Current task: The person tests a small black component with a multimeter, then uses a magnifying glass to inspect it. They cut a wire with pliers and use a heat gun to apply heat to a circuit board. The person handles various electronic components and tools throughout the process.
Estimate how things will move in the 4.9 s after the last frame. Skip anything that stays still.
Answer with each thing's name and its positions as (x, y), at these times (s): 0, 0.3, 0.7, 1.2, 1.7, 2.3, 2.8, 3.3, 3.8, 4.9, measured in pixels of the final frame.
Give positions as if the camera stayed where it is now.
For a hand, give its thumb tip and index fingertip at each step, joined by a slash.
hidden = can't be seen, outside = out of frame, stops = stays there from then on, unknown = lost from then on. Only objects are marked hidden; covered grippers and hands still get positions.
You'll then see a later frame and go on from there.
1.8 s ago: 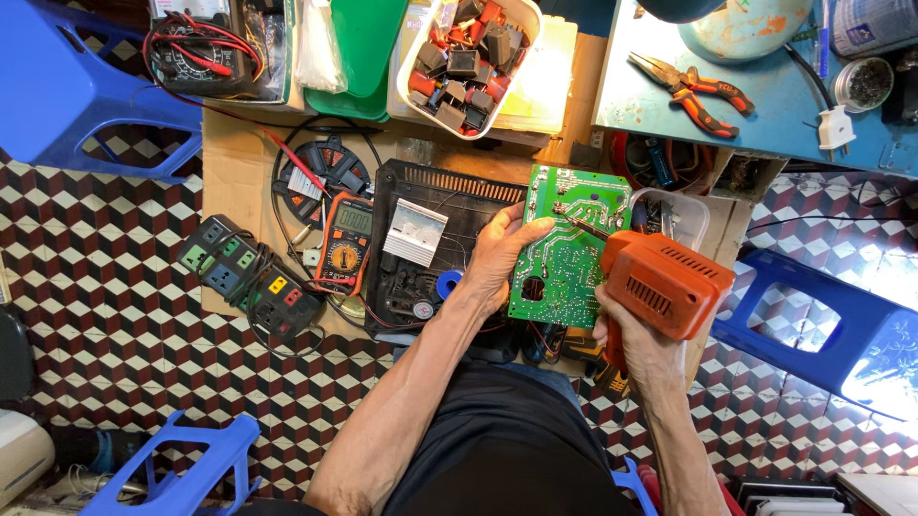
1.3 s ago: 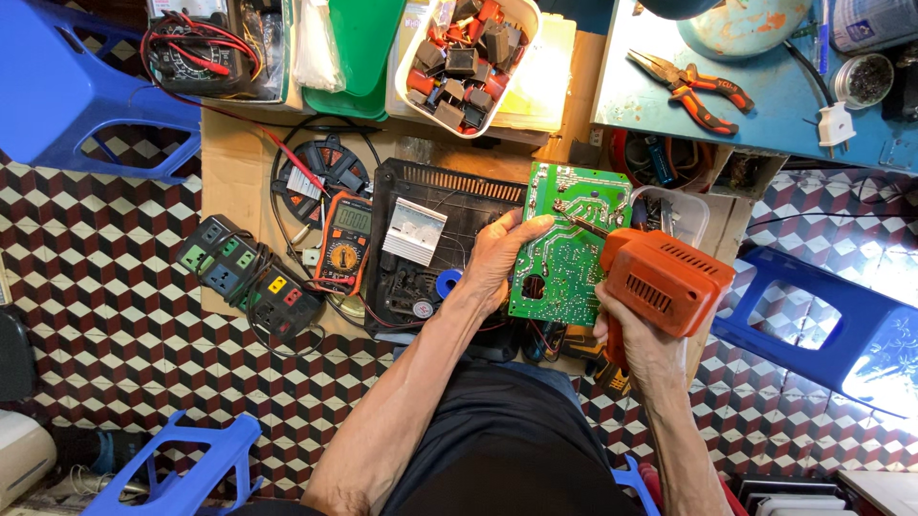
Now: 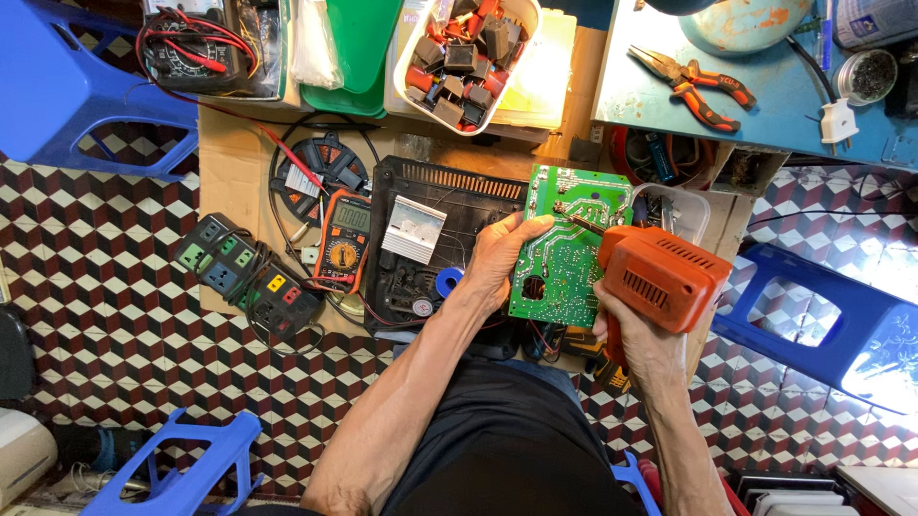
green circuit board: (569, 247) (565, 244) (569, 241) (567, 239) (568, 239) (569, 239) (572, 239) (574, 240) (561, 251) (588, 259)
orange soldering gun: (657, 280) (658, 280) (662, 278) (658, 279) (660, 278) (663, 278) (664, 278) (669, 283) (905, 258) (912, 204)
left hand: (546, 222)/(553, 215) (547, 223)/(550, 214) (543, 217)/(549, 209) (539, 215)/(545, 206) (539, 215)/(546, 207) (541, 217)/(547, 209) (544, 216)/(550, 208) (545, 215)/(554, 209) (539, 219)/(549, 211) (566, 223)/(573, 218)
right hand: (603, 294)/(602, 289) (604, 294)/(604, 287) (604, 291)/(604, 285) (601, 293)/(601, 286) (603, 290)/(603, 285) (603, 292)/(603, 285) (605, 291)/(606, 283) (611, 295)/(611, 284) (831, 231)/(826, 229) (859, 181)/(854, 189)

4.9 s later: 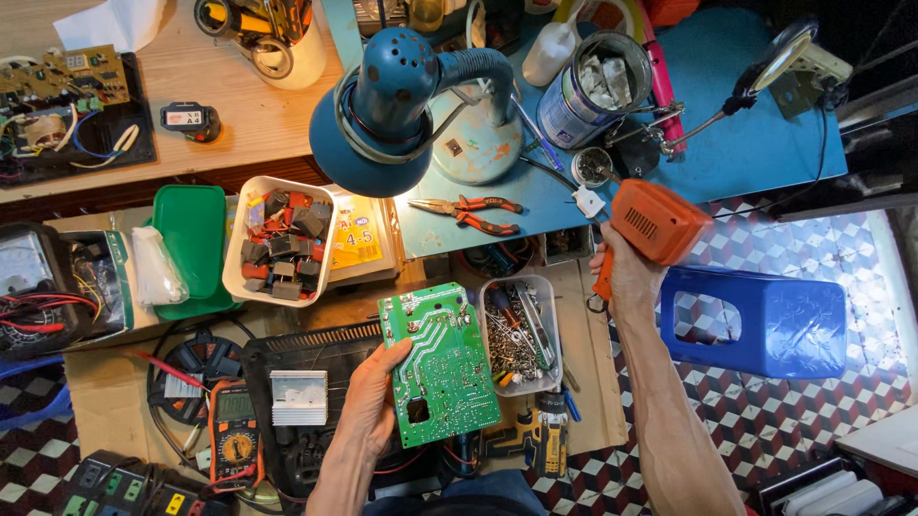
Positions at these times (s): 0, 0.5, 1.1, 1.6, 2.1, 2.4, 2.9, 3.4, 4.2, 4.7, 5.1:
green circuit board: (439, 364) (426, 362) (412, 336) (408, 332) (410, 332) stops
orange soldering gun: (647, 229) (642, 238) (520, 334) (499, 339) (501, 337) (502, 339) (511, 338) stops
left hand: (404, 343)/(417, 332) (393, 346)/(408, 330) (397, 328)/(397, 315) (397, 324)/(397, 316) (399, 323)/(400, 315) (398, 324)/(393, 307) stops
right hand: (606, 225)/(610, 230) (602, 233)/(608, 234) (479, 364)/(483, 357) (460, 372)/(465, 365) (466, 370)/(472, 359) (469, 375)/(474, 355) (479, 373)/(485, 358) (482, 372)/(486, 360) (478, 373)/(483, 363) (477, 374)/(482, 353) (474, 372)/(477, 357)

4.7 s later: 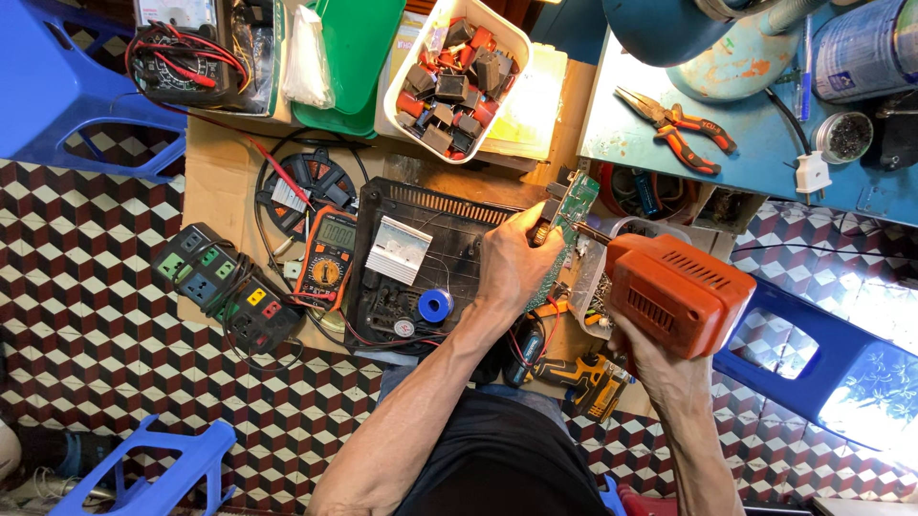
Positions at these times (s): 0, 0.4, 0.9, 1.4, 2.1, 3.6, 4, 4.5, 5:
green circuit board: (565, 239) (564, 240) (569, 243) (570, 243) (567, 240) (549, 268) (564, 264) (577, 258) (566, 253)
orange soldering gun: (673, 297) (680, 298) (728, 307) (733, 299) (703, 294) (689, 324) (653, 280) (667, 271) (667, 271)
left hand: (557, 231)/(550, 201) (556, 231)/(548, 204) (545, 220)/(553, 212) (531, 213)/(538, 207) (544, 218)/(554, 206) (520, 240)/(529, 235) (534, 239)/(542, 232) (547, 235)/(553, 224) (532, 235)/(539, 223)
right hand: (618, 315)/(626, 297) (620, 312)/(624, 298) (649, 307)/(643, 296) (655, 301)/(648, 289) (631, 305)/(629, 296) (678, 344)/(726, 340) (647, 305)/(689, 298) (625, 273)/(634, 245) (618, 267)/(621, 239)

